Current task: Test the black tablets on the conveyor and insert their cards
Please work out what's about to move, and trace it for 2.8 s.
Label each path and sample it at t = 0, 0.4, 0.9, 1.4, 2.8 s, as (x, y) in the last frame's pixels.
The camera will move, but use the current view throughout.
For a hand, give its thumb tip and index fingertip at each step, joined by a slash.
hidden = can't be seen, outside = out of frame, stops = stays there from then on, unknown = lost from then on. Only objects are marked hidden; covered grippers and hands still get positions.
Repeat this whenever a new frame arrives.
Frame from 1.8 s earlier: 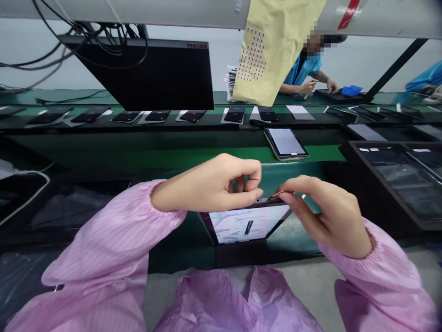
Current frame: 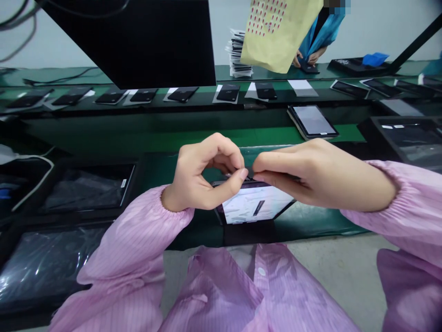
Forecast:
black tablet: (256, 202) (262, 187) (259, 183) (262, 186) (266, 192)
small orange and black card: (251, 178) (252, 156) (247, 150) (251, 156) (253, 169)
left hand: (245, 172)/(239, 169) (242, 148)/(235, 148) (241, 141)/(231, 143) (244, 149)/(232, 151) (238, 172)/(233, 170)
right hand: (259, 179)/(264, 184) (292, 185)/(320, 161) (274, 182)/(311, 157) (280, 178)/(322, 143) (281, 189)/(327, 155)

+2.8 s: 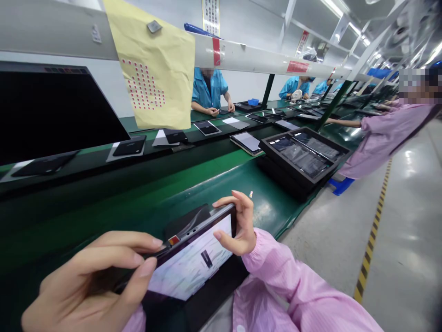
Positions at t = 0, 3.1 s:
black tablet: (193, 258) (200, 245)
small orange and black card: (173, 241) (226, 249)
left hand: (157, 253)/(142, 262) (201, 279)/(161, 263)
right hand: (214, 238)/(233, 193) (226, 239)/(227, 251)

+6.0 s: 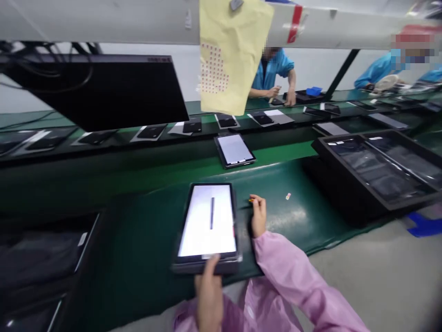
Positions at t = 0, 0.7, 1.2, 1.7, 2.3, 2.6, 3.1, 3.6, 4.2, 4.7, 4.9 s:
black tablet: (209, 222) (237, 231) (236, 221) (243, 226) (237, 231) (235, 233) (238, 234) (227, 241) (234, 232) stops
small orange and black card: (250, 200) (253, 214) hidden hidden (268, 188) (273, 187) (271, 188) (229, 205) hidden hidden hidden
left hand: (232, 259)/(233, 253) (206, 219)/(199, 206) (220, 196)/(225, 185) (233, 203)/(247, 199) (230, 199)/(245, 201) (241, 202)/(245, 208) (239, 205)/(231, 208) (216, 209)/(222, 210) (214, 201)/(217, 207) stops
right hand: (253, 198)/(251, 194) (257, 210)/(257, 218) (282, 211)/(280, 216) unknown

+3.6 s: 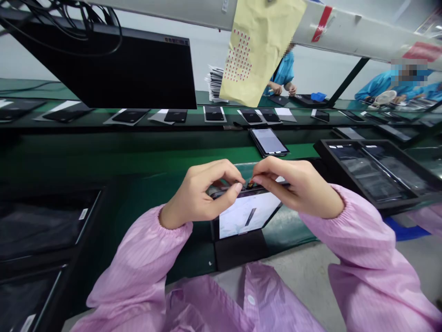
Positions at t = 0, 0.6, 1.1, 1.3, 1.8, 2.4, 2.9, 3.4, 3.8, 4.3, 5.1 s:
black tablet: (247, 214) (255, 206) (256, 204) (255, 203) (249, 196) (247, 195) (246, 197) (248, 200) (247, 199) (247, 202) (241, 194)
small orange and black card: (251, 184) hidden hidden hidden (245, 168) (243, 168) (245, 172) (247, 176) (248, 175) (245, 176) (261, 224)
left hand: (238, 186)/(244, 187) (235, 180)/(241, 184) (235, 181)/(242, 184) (235, 182)/(242, 183) (232, 168)/(235, 170) (231, 166)/(236, 166) (234, 171)/(237, 173) (234, 175)/(238, 178) (235, 176)/(238, 178) (234, 176)/(238, 178) (200, 183)/(218, 173)
right hand: (256, 181)/(257, 184) (255, 184)/(247, 195) (250, 183)/(249, 190) (251, 183)/(247, 194) (287, 187)/(303, 166) (269, 182)/(294, 154) (269, 182)/(294, 156) (272, 186)/(297, 158) (263, 178)/(262, 176) (249, 177)/(250, 182) (288, 162)/(285, 170)

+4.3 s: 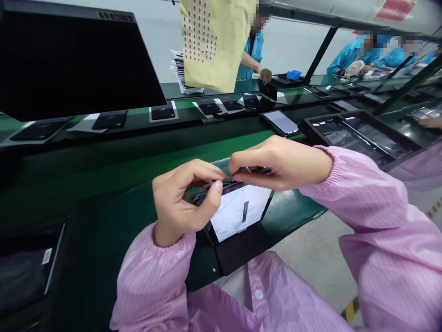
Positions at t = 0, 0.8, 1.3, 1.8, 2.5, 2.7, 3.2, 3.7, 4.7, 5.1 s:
black tablet: (240, 210) (232, 195) (237, 224) (213, 137) (243, 121) stops
black tablet: hidden hidden outside outside outside outside outside outside (157, 157) (191, 254)
black tablet: hidden outside outside outside outside outside outside outside (215, 152) (252, 217)
black foam tray: hidden outside outside outside outside outside outside outside (187, 156) (221, 237)
small orange and black card: (233, 179) (260, 220) (267, 231) (249, 215) (202, 172) (199, 173) (222, 170) (228, 165) (261, 185) (277, 195)
left hand: (219, 182)/(224, 184) (181, 196)/(202, 176) (242, 272)/(203, 240) (220, 153)/(208, 146) (200, 175)/(202, 176) (197, 177)/(198, 176) (38, 184)/(18, 184) (57, 180)/(40, 180) (121, 149)/(127, 164) (137, 270)/(121, 274)
right hand: (237, 180)/(240, 184) (278, 150)/(276, 159) (270, 222)/(268, 228) unknown

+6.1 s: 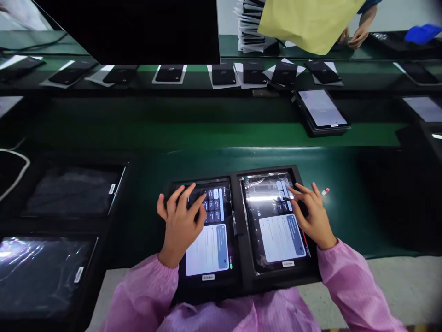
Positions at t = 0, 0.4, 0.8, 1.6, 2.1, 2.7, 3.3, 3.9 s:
black tablet: (208, 231) (208, 231) (208, 231) (184, 244) (166, 256) (130, 271) (125, 267) (195, 201)
small orange and black card: (287, 198) (281, 196) (277, 195) (160, 180) (132, 207) (9, 244) (41, 231) (189, 152)
left hand: (200, 206)/(204, 199) (211, 209)/(216, 195) (216, 209)/(217, 196) (173, 201)/(185, 204) (180, 213)/(178, 216) (157, 208)/(145, 209) (159, 207)/(141, 210) (185, 148)/(179, 153)
right hand: (291, 203)/(292, 204) (285, 200)/(287, 202) (285, 199)/(286, 200) (219, 186)/(215, 187) (206, 200)/(205, 203) (162, 210)/(168, 215) (164, 213)/(169, 223) (334, 158)/(333, 165)

